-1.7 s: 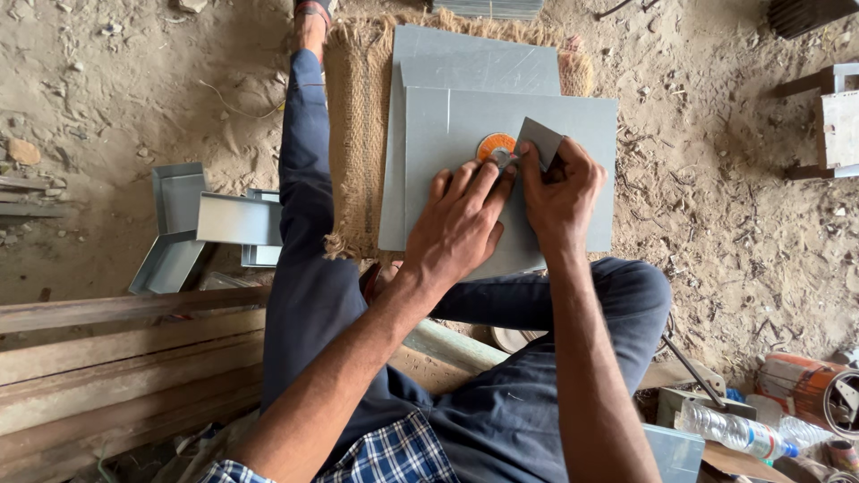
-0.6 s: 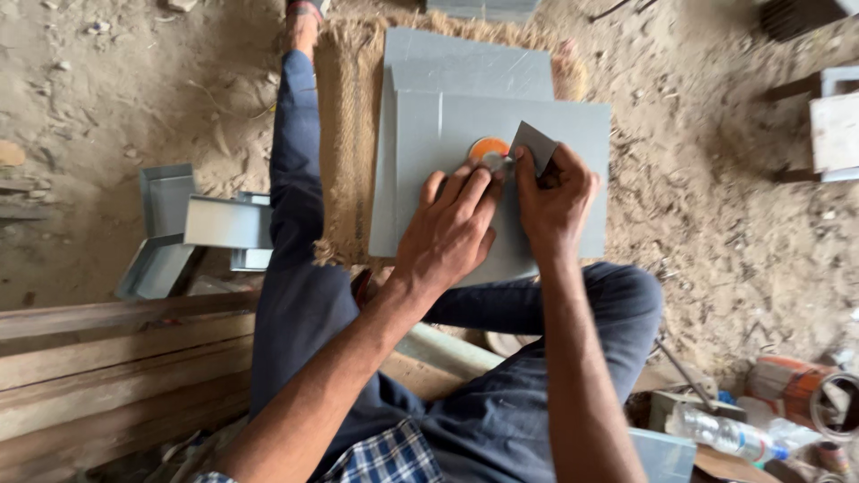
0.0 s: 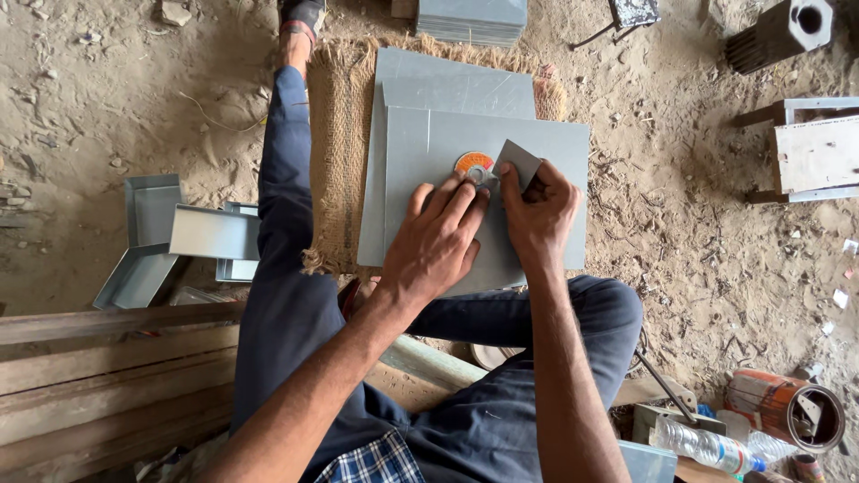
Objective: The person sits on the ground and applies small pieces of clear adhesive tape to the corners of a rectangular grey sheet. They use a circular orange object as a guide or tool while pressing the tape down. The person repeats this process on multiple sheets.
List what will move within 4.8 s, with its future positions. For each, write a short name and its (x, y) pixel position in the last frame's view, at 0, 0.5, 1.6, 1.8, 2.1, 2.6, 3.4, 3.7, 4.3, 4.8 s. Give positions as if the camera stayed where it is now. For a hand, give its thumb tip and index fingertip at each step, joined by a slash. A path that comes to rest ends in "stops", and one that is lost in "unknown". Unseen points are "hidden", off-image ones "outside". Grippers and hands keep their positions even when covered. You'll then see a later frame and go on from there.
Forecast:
small square grey metal piece: (518, 165) (517, 164) (520, 167) (520, 166) (513, 166) (531, 163) (507, 156) (504, 164) (504, 169) (549, 163)
left hand: (472, 236)/(480, 189) (470, 237)/(479, 195) (471, 236)/(480, 190) (471, 238)/(484, 190) (470, 237)/(472, 209) (467, 234)/(475, 198) stops
right hand: (504, 165)/(512, 190) (505, 162)/(510, 184) (508, 166)/(517, 192) (506, 167)/(514, 192) (500, 165)/(514, 191) (520, 161)/(525, 170) (509, 161)/(515, 162) (504, 167)/(512, 171) (502, 170)/(512, 172) (548, 159)/(550, 170)

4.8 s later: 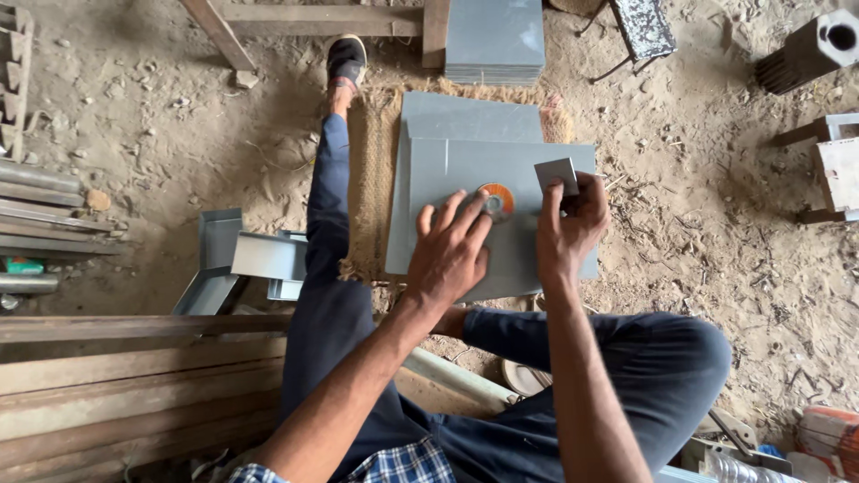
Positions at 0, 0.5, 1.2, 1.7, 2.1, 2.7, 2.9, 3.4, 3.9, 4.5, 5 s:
small orange and blue disc: (494, 203) (490, 194) (494, 193) (498, 200) (501, 201) (497, 198) (497, 195) (494, 192) (472, 207) (461, 222) (451, 236)
small square grey metal piece: (557, 178) (524, 176) (516, 178) (518, 180) (530, 182) (532, 194) (532, 201) (560, 212) (518, 216) (605, 167) (550, 213)
left hand: (478, 242)/(485, 216) (480, 240)/(489, 206) (488, 240)/(493, 210) (485, 250)/(500, 208) (488, 258)/(495, 219) (484, 256)/(492, 208) (487, 258)/(491, 210) (481, 247)/(494, 203) (475, 242)/(474, 216) (472, 234)/(462, 231) (452, 245)/(436, 217)
right hand: (555, 174)/(558, 185) (525, 175)/(532, 173) (519, 188)/(518, 173) (520, 190)/(525, 182) (526, 190)/(528, 188) (521, 197)/(530, 205) (523, 204)/(532, 216) (549, 213)/(549, 217) (532, 217)/(537, 213) (610, 170)/(612, 172) (546, 223)/(553, 227)

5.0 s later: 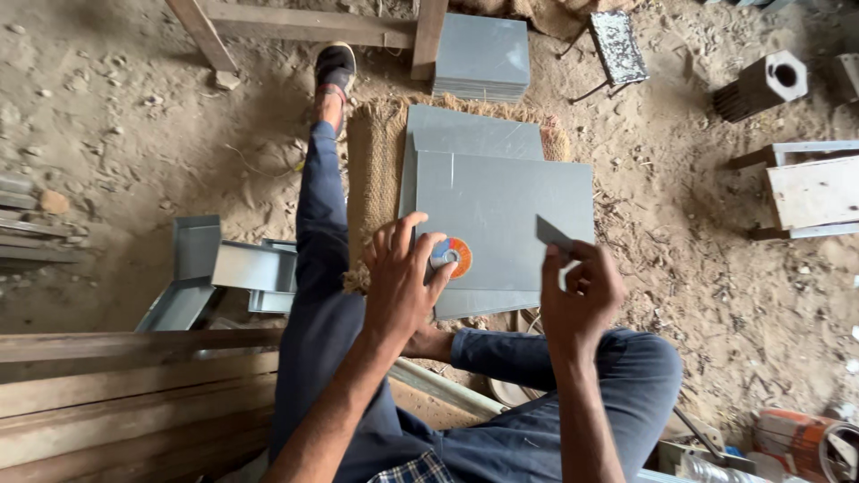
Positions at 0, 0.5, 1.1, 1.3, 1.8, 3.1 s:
small orange and blue disc: (451, 258) (447, 279) (514, 208) (515, 210) (516, 210) hidden
small square grey metal piece: (554, 236) (508, 253) stops
left hand: (455, 267)/(439, 239) (444, 277)/(436, 269) (488, 235)/(484, 216) (490, 241)/(485, 220) (490, 243)/(484, 218) (485, 239)/(488, 213)
right hand: (549, 246)/(556, 249) (501, 276)/(533, 229) (508, 222)/(516, 186) (513, 222)/(503, 204) (513, 227)/(496, 211) (512, 220)/(505, 197)

